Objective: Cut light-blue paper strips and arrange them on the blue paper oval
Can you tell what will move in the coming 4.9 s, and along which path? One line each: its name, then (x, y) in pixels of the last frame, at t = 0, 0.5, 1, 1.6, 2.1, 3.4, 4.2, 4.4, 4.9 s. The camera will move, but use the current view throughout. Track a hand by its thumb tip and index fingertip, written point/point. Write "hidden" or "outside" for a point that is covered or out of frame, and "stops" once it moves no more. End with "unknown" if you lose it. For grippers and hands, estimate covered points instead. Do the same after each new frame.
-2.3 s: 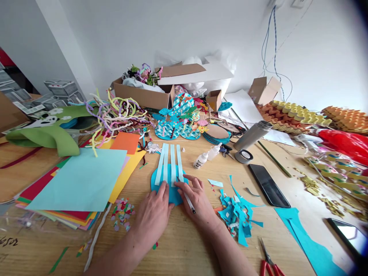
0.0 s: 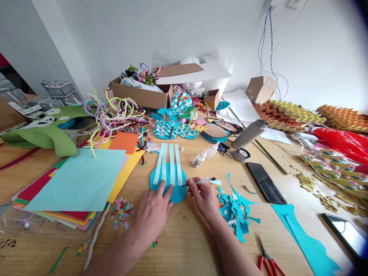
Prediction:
white pen with dark tip: (200, 182) (197, 182) (197, 182) (197, 183) (196, 183) (195, 186) (185, 192) (185, 192) (197, 187)
right hand: (189, 180)/(186, 188) (188, 181)/(188, 193) (187, 181)/(186, 191) (187, 182)/(185, 190) (187, 182)/(186, 192) (185, 183)/(182, 188) (180, 185)/(173, 179) (180, 185)/(173, 179) (186, 183)/(180, 178)

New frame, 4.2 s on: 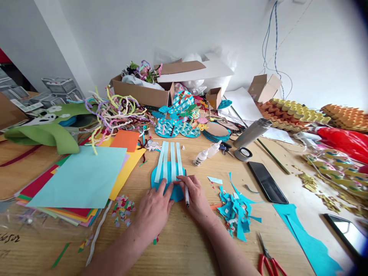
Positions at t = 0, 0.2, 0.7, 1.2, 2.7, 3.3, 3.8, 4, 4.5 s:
white pen with dark tip: (186, 190) (186, 190) (199, 186) (192, 184) (192, 185) (203, 184) (191, 191) (191, 191) (189, 185)
left hand: (169, 199)/(173, 184) (170, 198)/(172, 184) (170, 199)/(172, 185) (170, 199)/(172, 185) (170, 199)/(172, 185) (170, 199)/(172, 185) (170, 198)/(172, 185) (169, 195)/(171, 182) (154, 191)/(164, 176)
right hand: (181, 183)/(174, 177) (182, 183)/(174, 178) (188, 182)/(181, 177) (182, 182)/(178, 188) (183, 182)/(179, 190) (192, 179)/(185, 178) (183, 184)/(175, 177) (182, 185)/(174, 177) (179, 183)/(176, 183)

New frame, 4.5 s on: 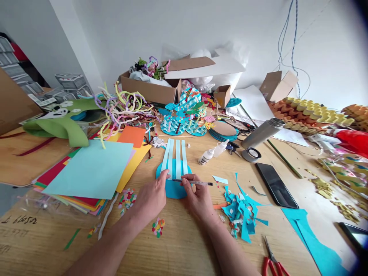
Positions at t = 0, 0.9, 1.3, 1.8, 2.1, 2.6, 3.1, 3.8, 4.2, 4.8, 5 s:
white pen with dark tip: (194, 182) (189, 183) (189, 183) (189, 183) (189, 183) (197, 182) (183, 187) (193, 187) (206, 186) (201, 185) (194, 187)
left hand: (159, 187)/(169, 173) (160, 187)/(169, 174) (160, 188)/(169, 175) (161, 188)/(169, 175) (161, 188)/(169, 176) (161, 188)/(169, 176) (160, 186)/(168, 172) (148, 179)/(161, 171) (143, 179)/(165, 174) (145, 180)/(164, 178) (145, 181)/(164, 178)
right hand: (184, 180)/(181, 180) (180, 181)/(178, 182) (180, 181)/(178, 182) (180, 181)/(178, 183) (180, 181)/(178, 184) (188, 179)/(185, 180) (179, 185)/(169, 176) (188, 181)/(181, 175) (199, 178)/(194, 172) (194, 179)/(189, 173) (189, 181)/(182, 176)

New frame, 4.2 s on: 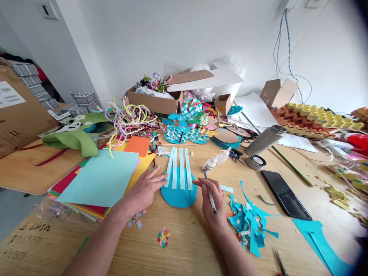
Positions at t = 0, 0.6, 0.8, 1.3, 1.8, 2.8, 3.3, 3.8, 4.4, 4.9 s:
white pen with dark tip: (210, 194) (205, 193) (198, 195) (195, 200) (195, 201) (185, 198) (185, 197) (189, 196) (210, 187) (191, 191)
right hand: (203, 186)/(197, 180) (198, 187)/(192, 181) (193, 190)/(186, 184) (189, 195)/(185, 193) (190, 195)/(184, 193) (185, 196)/(173, 183) (187, 196)/(174, 185) (184, 193)/(176, 183) (202, 183)/(201, 183) (184, 189)/(182, 190)

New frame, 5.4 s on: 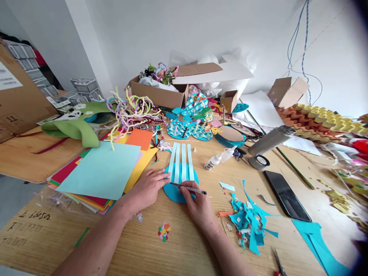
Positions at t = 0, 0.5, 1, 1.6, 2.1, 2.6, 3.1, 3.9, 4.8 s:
white pen with dark tip: (189, 188) (188, 188) (188, 188) (188, 188) (211, 189) (217, 191) (218, 191) (209, 191) (245, 175)
left hand: (155, 185)/(172, 182) (155, 185)/(172, 182) (155, 185)/(172, 182) (155, 186)/(173, 182) (154, 185)/(172, 181) (156, 185)/(172, 181) (155, 185)/(172, 182) (158, 182)/(172, 177) (162, 181)/(170, 174)
right hand: (182, 188)/(180, 187) (181, 188)/(179, 187) (181, 187)/(179, 187) (181, 188)/(178, 188) (205, 186)/(201, 188) (210, 186)/(206, 188) (211, 186)/(208, 185) (201, 188)/(195, 181) (243, 188)/(235, 184)

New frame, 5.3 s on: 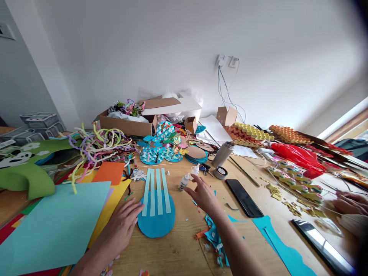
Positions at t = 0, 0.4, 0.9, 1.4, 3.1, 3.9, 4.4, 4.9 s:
light-blue paper strips: (156, 192) (156, 192) (156, 192) (158, 185) (156, 191) (171, 191) (168, 185) (164, 193)
blue paper oval: (156, 215) (156, 215) (156, 215) (156, 215) hidden (153, 211) (150, 213) (148, 218)
small white labelled glue bottle: (185, 182) (180, 165) stops
right hand: (191, 188)/(191, 178) (177, 170)/(180, 169) (164, 186)/(169, 185) (157, 188)/(160, 179) (152, 188)/(154, 183) (172, 189)/(170, 188) (170, 186)/(171, 182) (169, 198)/(168, 184)

